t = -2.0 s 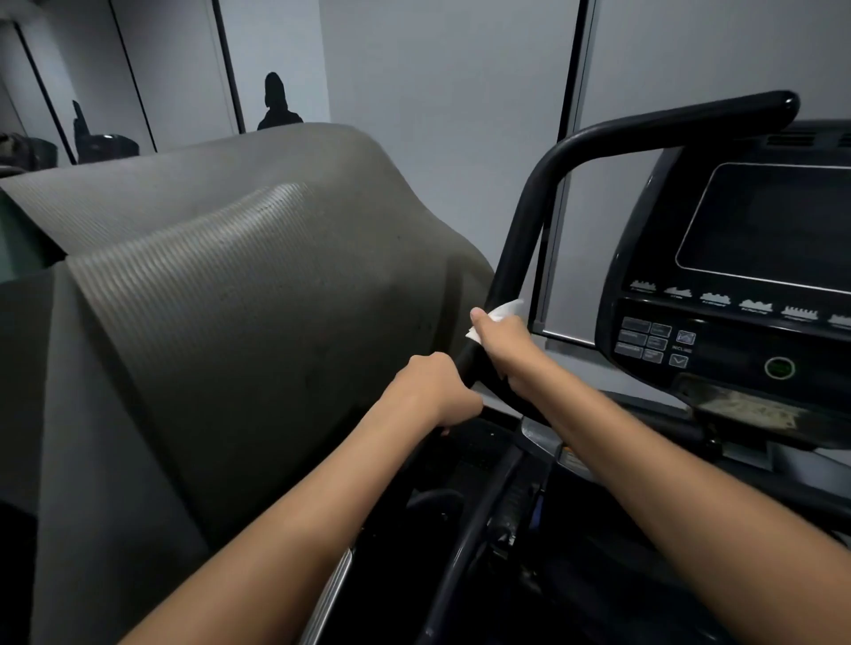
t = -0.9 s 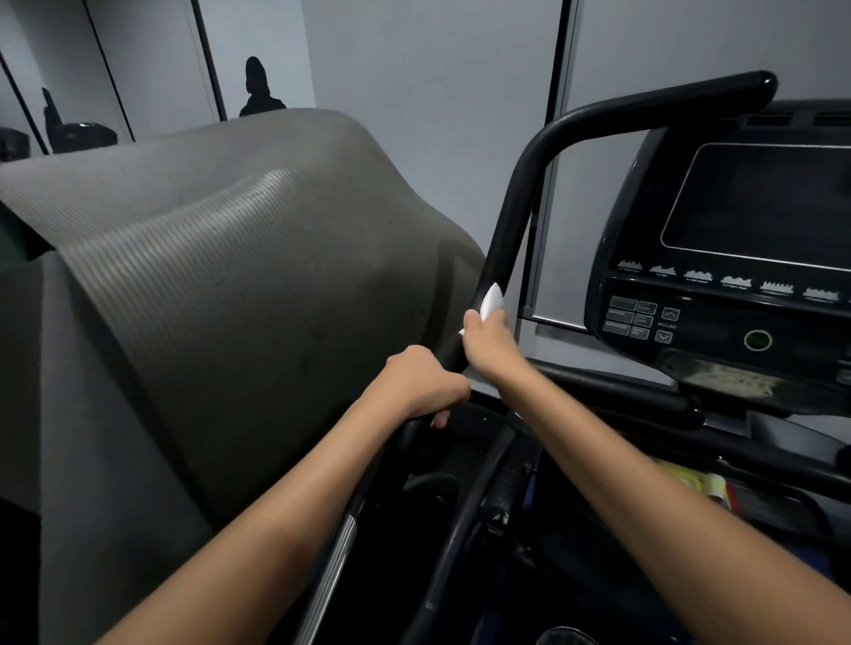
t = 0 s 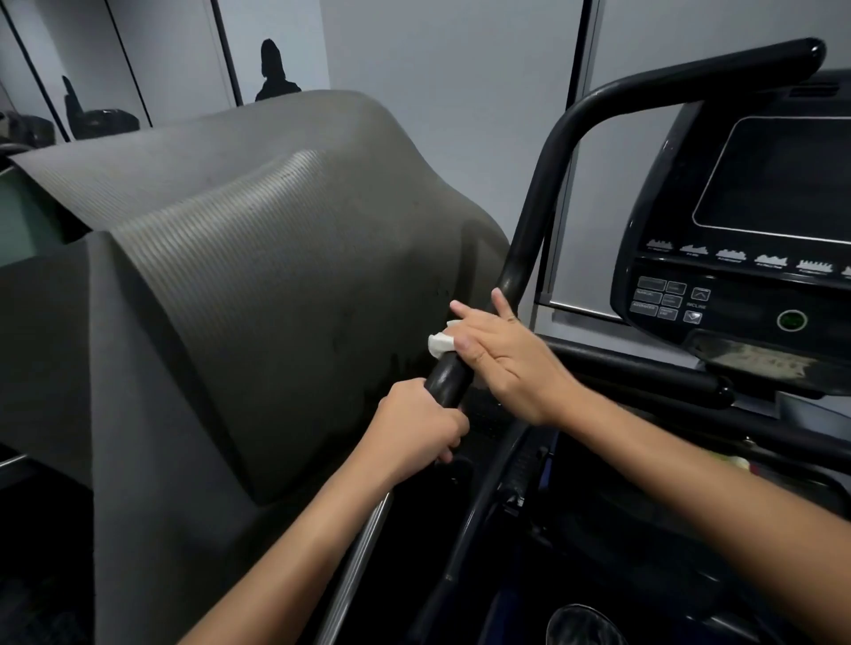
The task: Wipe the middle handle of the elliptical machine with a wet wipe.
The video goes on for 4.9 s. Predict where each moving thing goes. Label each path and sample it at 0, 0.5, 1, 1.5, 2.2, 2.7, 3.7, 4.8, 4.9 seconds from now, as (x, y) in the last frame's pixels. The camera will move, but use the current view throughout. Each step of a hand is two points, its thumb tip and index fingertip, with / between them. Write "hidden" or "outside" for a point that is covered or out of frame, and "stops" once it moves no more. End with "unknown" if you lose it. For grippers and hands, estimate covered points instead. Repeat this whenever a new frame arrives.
white wet wipe: (443, 342) (438, 351) (460, 326) (451, 336) (447, 337) (446, 341) (368, 478) (425, 452) (399, 520)
left hand: (458, 428)/(457, 419) (450, 444)/(464, 437) (445, 476)/(451, 468) (432, 520)/(427, 521) (420, 539)/(411, 544) (418, 543)/(412, 544) (387, 618)/(384, 612) outside outside
right hand: (461, 335)/(444, 351) (447, 332)/(445, 359) (469, 305)/(469, 331) (459, 310)/(461, 346) (456, 310)/(445, 350) (461, 318)/(436, 355) (376, 489)/(386, 475) (414, 474)/(404, 465) (381, 534)/(372, 527)

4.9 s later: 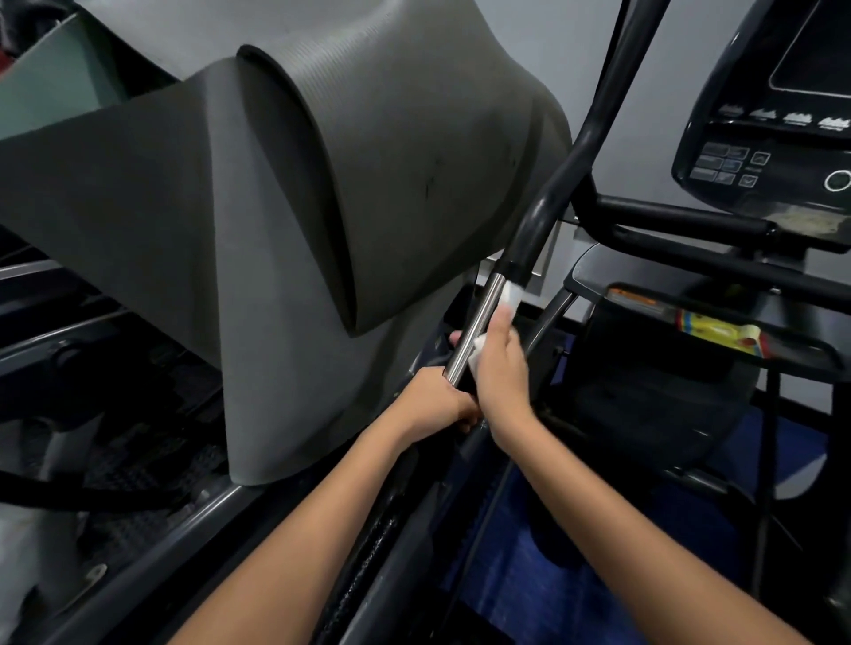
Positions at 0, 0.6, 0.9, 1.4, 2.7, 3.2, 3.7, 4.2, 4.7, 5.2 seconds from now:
white wet wipe: (505, 306) (527, 287) (550, 247) (543, 309) (508, 330) (472, 330) (429, 436) (409, 446) (401, 465) (413, 415)
left hand: (473, 413)/(474, 408) (474, 428)/(463, 409) (468, 430)/(463, 414) (470, 429)/(466, 411) (461, 456)/(445, 418) (418, 562)/(395, 550) (364, 642)/(344, 638) outside/(333, 632) outside outside
right hand: (504, 300)/(471, 325) (496, 283)/(465, 320) (509, 234)/(487, 266) (520, 289)/(490, 304) (454, 308)/(470, 329) (438, 367)/(438, 340) (392, 497)/(388, 477) (356, 503)/(396, 510) (340, 515)/(372, 532) (417, 441)/(416, 393)

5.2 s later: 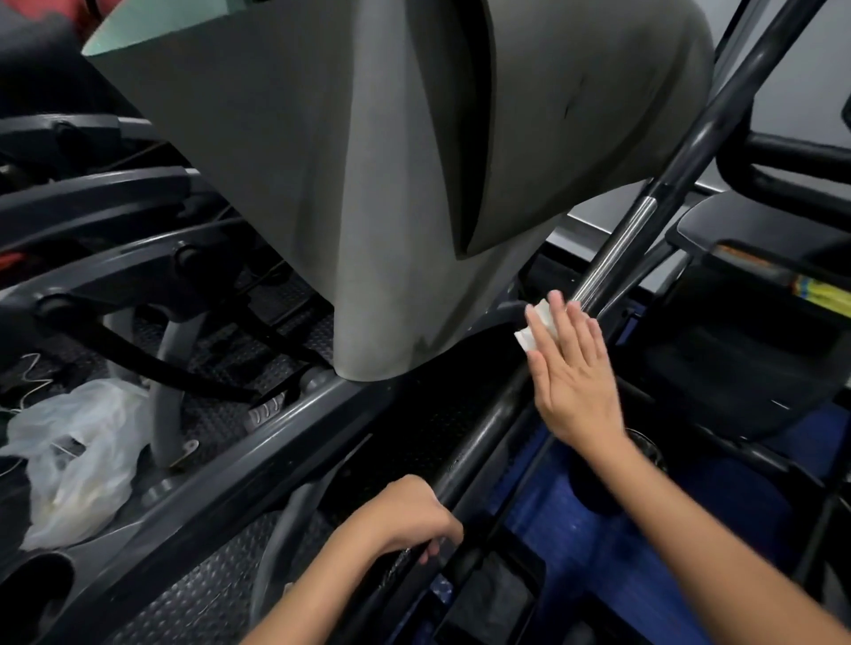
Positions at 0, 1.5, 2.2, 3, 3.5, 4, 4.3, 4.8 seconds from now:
white wet wipe: (536, 327) (486, 458) (407, 506) (434, 467) (348, 602) (340, 615) (409, 509) (386, 540)
left hand: (458, 538)/(441, 552) (432, 582)/(415, 575) (352, 534)/(377, 600) (303, 558)/(315, 593) (287, 568)/(298, 595) (277, 571)/(291, 599) (278, 572)/(289, 600) (284, 565)/(287, 601)
right hand: (537, 350)/(540, 308) (439, 435)/(485, 440) (404, 530)/(388, 502) (446, 470)/(436, 474) (364, 635)/(341, 582) outside/(331, 591) (417, 490)/(421, 503) (393, 524)/(402, 532)

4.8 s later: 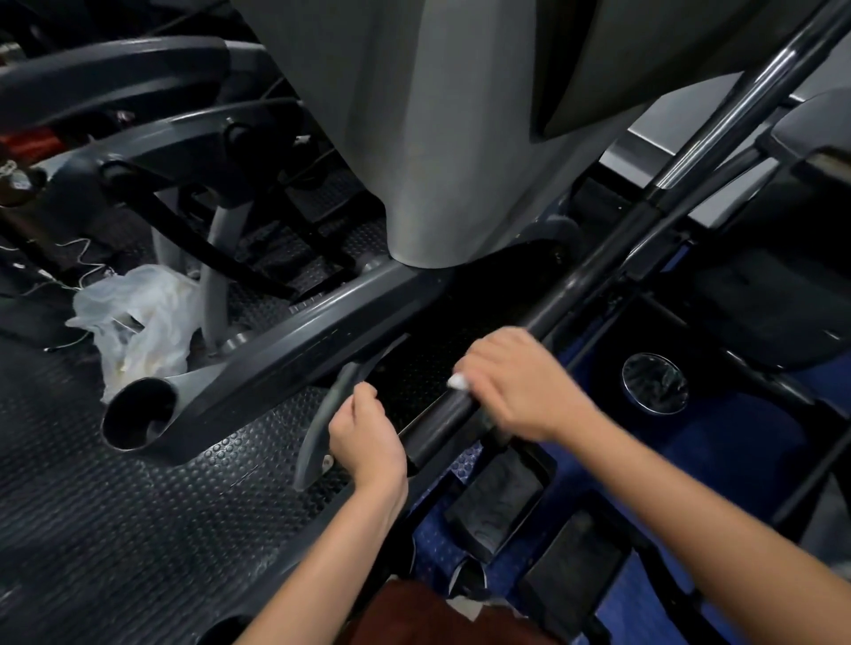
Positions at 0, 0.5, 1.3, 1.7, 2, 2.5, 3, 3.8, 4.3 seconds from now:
white wet wipe: (459, 382) (429, 415) (476, 354) (502, 378) (547, 339) (496, 382) (520, 355) (508, 358) (520, 330)
left hand: (369, 392)/(375, 416) (370, 395)/(376, 410) (378, 390)/(379, 412) (389, 389)/(386, 411) (392, 387)/(391, 410) (399, 386)/(398, 412) (408, 390)/(406, 415) (411, 398)/(420, 452) (416, 409)/(435, 451)
right hand: (469, 366)/(471, 379) (449, 412)/(433, 402) (495, 377)/(496, 332) (488, 388)/(492, 370) (536, 324)/(503, 339) (478, 371)/(466, 380) (492, 343)/(491, 358) (484, 344)/(514, 368) (479, 330)/(534, 313)

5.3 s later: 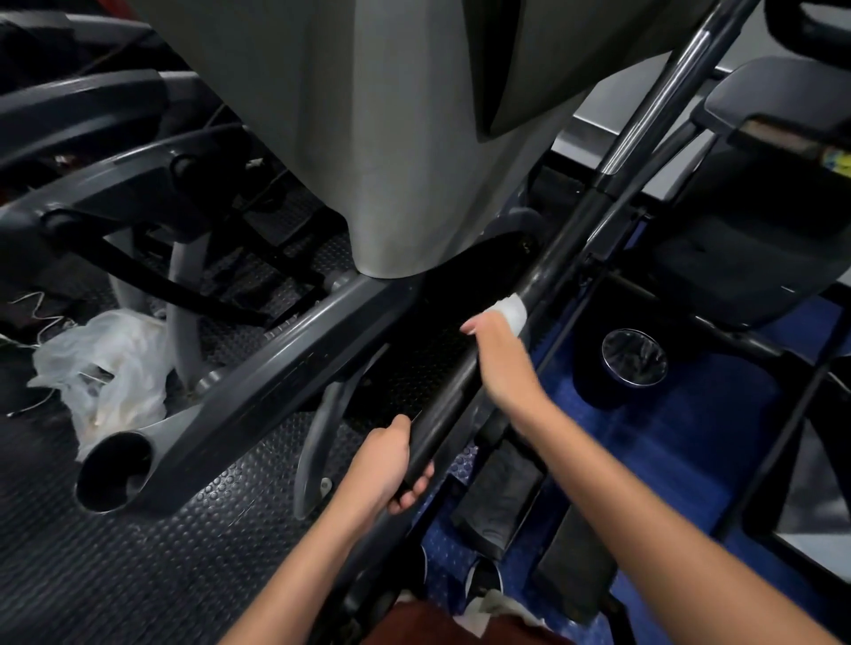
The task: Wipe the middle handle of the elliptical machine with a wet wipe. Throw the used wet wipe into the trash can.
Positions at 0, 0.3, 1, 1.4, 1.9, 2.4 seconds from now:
white wet wipe: (507, 315) (466, 371) (528, 300) (648, 349) (765, 311) (746, 317)
left hand: (400, 424)/(427, 466) (395, 426)/(418, 456) (415, 377)/(416, 374) (624, 325)/(618, 329) (699, 278)/(690, 278) (694, 293)/(691, 290)
right hand: (483, 325)/(458, 330) (436, 383)/(416, 396) (526, 313)/(519, 285) (657, 339)/(639, 351) (780, 304)/(766, 304) (761, 319)/(753, 314)

